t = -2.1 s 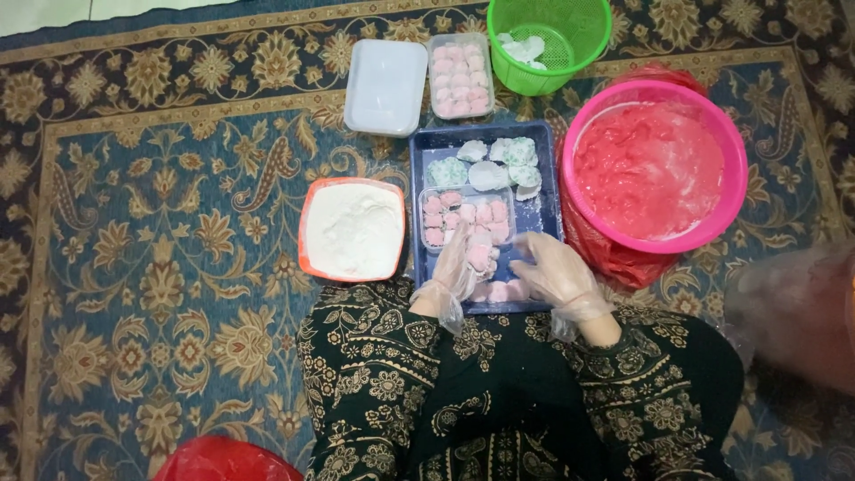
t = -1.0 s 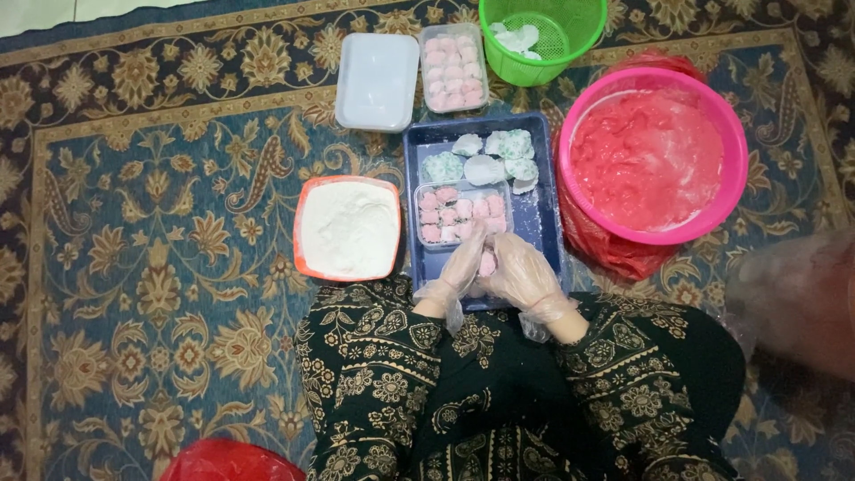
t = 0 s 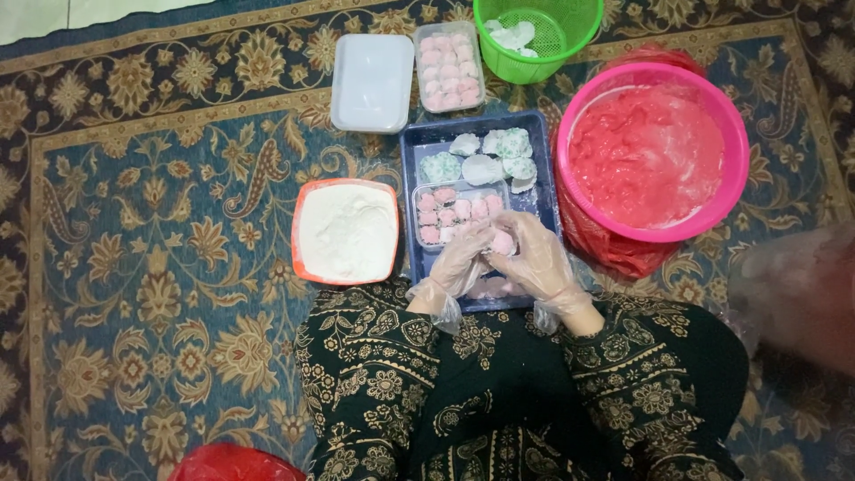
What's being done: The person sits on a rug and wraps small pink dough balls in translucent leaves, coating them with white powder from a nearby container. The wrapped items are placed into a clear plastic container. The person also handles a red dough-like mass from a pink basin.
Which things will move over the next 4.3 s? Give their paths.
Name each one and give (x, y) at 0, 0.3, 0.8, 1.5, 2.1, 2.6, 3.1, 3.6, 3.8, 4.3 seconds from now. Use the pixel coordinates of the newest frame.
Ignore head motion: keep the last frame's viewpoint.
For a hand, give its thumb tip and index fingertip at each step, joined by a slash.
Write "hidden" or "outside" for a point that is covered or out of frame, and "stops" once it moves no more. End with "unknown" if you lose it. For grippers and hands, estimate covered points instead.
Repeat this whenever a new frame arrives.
pink dough ball: (502, 243) (502, 241) (517, 225) (490, 195) (485, 194) (465, 203) (447, 203) (444, 200) (444, 200) hidden
translucent paper liner: (496, 242) (497, 239) (516, 229) (487, 193) (482, 193) (464, 201) hidden hidden hidden hidden
left hand: (495, 228)/(499, 220) (488, 221)/(495, 213) (482, 203)/(466, 205) (481, 209)/(464, 212) (483, 219)/(465, 214) (485, 238)/(473, 218) (488, 242)/(469, 217) (437, 205)/(426, 209) (432, 206)/(426, 211) (430, 208)/(427, 211)
right hand: (484, 257)/(495, 218) (487, 247)/(496, 221) (503, 235)/(516, 211) (484, 207)/(488, 185) (486, 208)/(484, 185) (475, 211)/(464, 194) (471, 204)/(467, 209) (490, 199)/(491, 203) (480, 200)/(488, 204) (458, 213)/(478, 208)

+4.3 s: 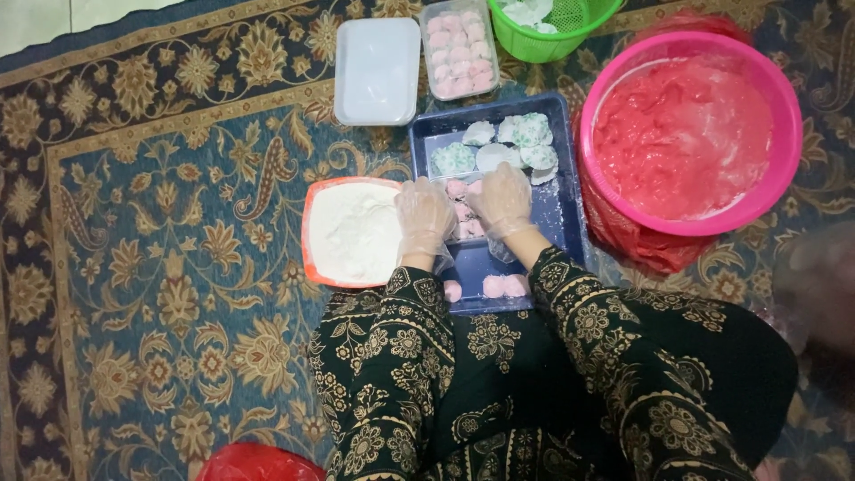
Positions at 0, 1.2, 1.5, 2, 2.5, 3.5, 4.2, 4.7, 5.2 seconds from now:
pink dough ball: (452, 290) (452, 290) (452, 290) (452, 290) (452, 290) (455, 289) (487, 258) (489, 268) (481, 270)
translucent paper liner: (496, 156) hidden hidden (490, 139) (408, 232) (430, 232) (475, 275) (484, 295) (479, 290)
clear container of pink balls: (465, 211) (469, 230) stops
left hand: (442, 194)/(439, 198) (483, 152)/(475, 163) (479, 144)/(482, 155) (500, 146)/(493, 145) (420, 238)/(407, 225) (438, 227)/(425, 217) (472, 232)/(489, 232) (472, 235)/(495, 251) (455, 236)/(487, 239)
right hand: (471, 198)/(492, 193) (528, 258)/(529, 254) (525, 258)/(525, 250) (521, 257)/(521, 248) (455, 319)/(447, 308) (448, 306)/(447, 297) (480, 278)/(477, 261) (480, 306)/(489, 256) (480, 305)/(482, 274)

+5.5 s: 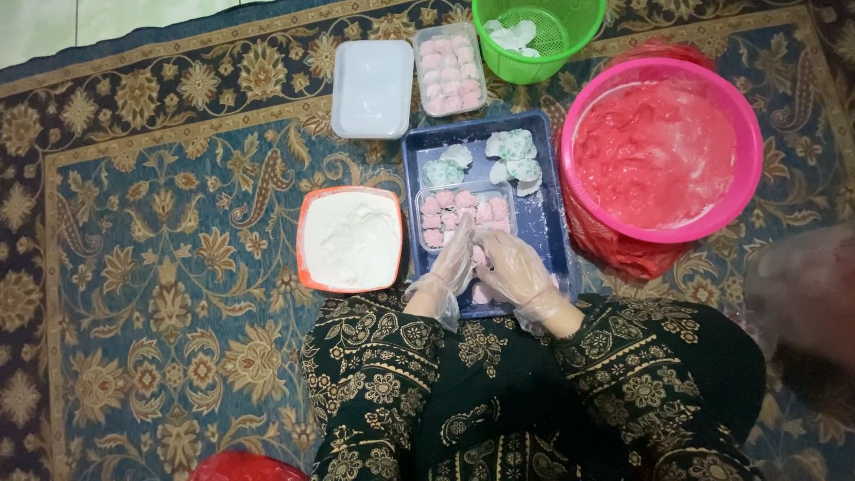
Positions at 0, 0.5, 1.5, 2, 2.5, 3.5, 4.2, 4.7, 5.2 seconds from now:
pink dough ball: (478, 254) (477, 259) (492, 235) (499, 237) (496, 241) (490, 246) (524, 203) (523, 204) (492, 194)
translucent paper liner: (476, 263) (474, 262) (484, 234) (487, 238) (488, 242) (482, 247) (519, 197) (519, 199) (490, 193)
left hand: (437, 254)/(455, 230) (473, 206)/(479, 234) (485, 218)/(496, 211) (490, 232)/(495, 223) (483, 235)/(486, 230) (486, 235)/(492, 218) (482, 198)/(477, 202) (501, 210)/(487, 214) (492, 237)/(485, 220)
right hand: (473, 269)/(479, 242) (469, 268)/(473, 248) (486, 243)/(493, 221) (485, 250)/(489, 220) (481, 253)/(487, 226) (478, 253)/(478, 226) (512, 208)/(530, 187) (510, 200)/(527, 185) (483, 199)/(493, 181)

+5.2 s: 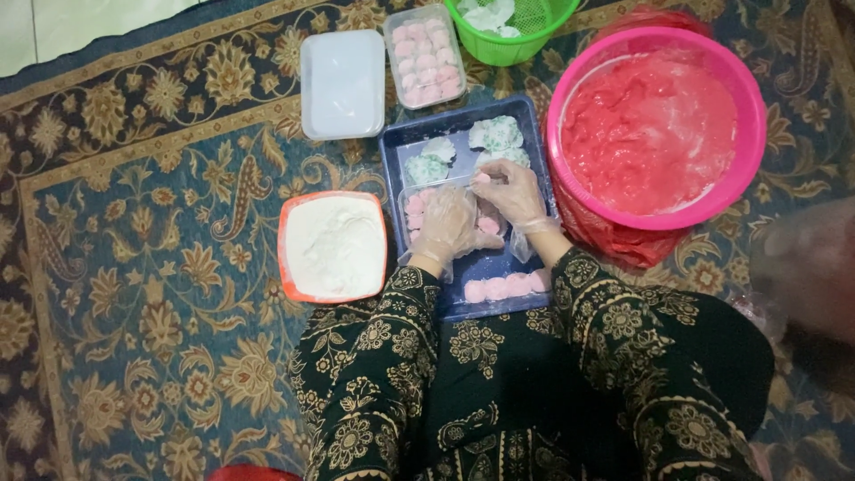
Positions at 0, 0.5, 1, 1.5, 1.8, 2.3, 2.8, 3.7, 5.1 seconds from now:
pink dough ball: (474, 291) (474, 291) (474, 291) (474, 291) (474, 291) (474, 291) (474, 291) hidden (473, 239)
translucent paper liner: (440, 150) (440, 150) (440, 150) (440, 150) (436, 150) (500, 195) (491, 237) (369, 206) (456, 245)
left hand: (482, 225)/(474, 208) (486, 229)/(472, 201) (470, 204)/(457, 207) (423, 145)/(415, 157) (428, 150)/(423, 161) (479, 196)/(490, 196) (474, 231)/(466, 203) (383, 194)/(368, 185) (476, 242)/(471, 216)
right hand: (470, 187)/(481, 166) (467, 191)/(467, 187) (470, 194)/(471, 194) (507, 260)/(499, 235) (500, 257)/(491, 233) (508, 195)/(517, 179) (497, 221)/(502, 219) (461, 307)/(463, 286) (466, 241)/(465, 225)

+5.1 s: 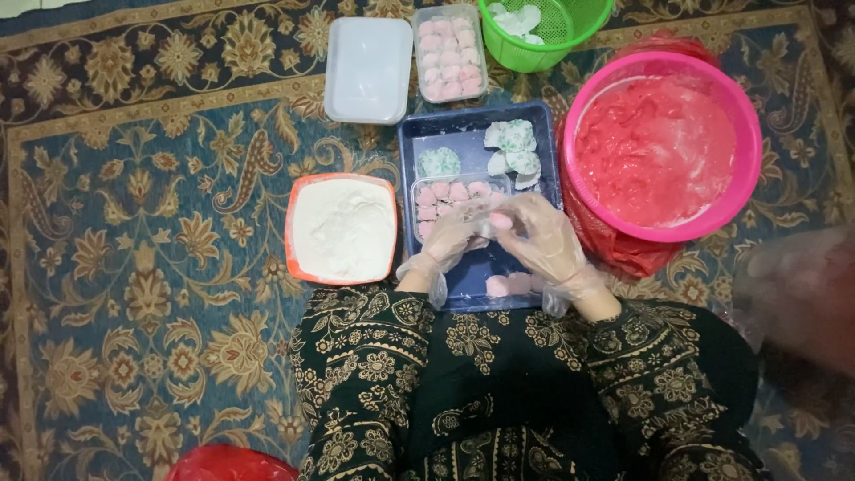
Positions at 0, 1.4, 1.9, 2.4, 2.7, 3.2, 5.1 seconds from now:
pink dough ball: (500, 220) (477, 236) (475, 234) (539, 187) (538, 186) (502, 177) hidden
translucent paper liner: (481, 226) (475, 240) (471, 237) (533, 183) (533, 183) (495, 175) hidden
left hand: (494, 229)/(490, 204) (467, 193)/(495, 207) (459, 193)/(495, 205) (482, 190)/(479, 188) (492, 198)/(485, 189) (490, 200)/(483, 190) (516, 207)/(518, 211)
right hand: (492, 222)/(492, 208) (480, 252)/(476, 220) (477, 245)/(471, 222) (533, 188)/(532, 179) (531, 186)/(532, 173) (501, 178)/(497, 163) (501, 247)/(503, 245)

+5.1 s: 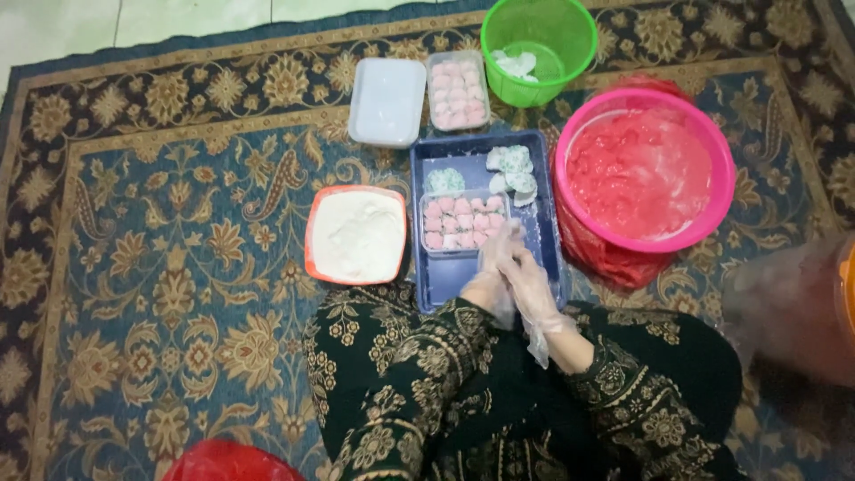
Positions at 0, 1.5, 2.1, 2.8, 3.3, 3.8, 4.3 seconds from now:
clear plastic lid: hidden (413, 127) (411, 128) (408, 128) (485, 161) (517, 266) (503, 245)
stack of empty plastic containers: (387, 102) (410, 128) (407, 128) stops
left hand: (515, 219)/(517, 226) (456, 221)/(455, 216) (465, 225)/(468, 214) (456, 216)/(466, 216) (428, 212)/(441, 209) (470, 238)/(466, 229) (453, 239)/(447, 241)
right hand: (502, 253)/(503, 253) (433, 148)/(455, 146) (430, 148)/(453, 146) (442, 162)/(444, 161) (536, 175)/(532, 161) (564, 239)/(562, 230) (559, 251)/(559, 238)

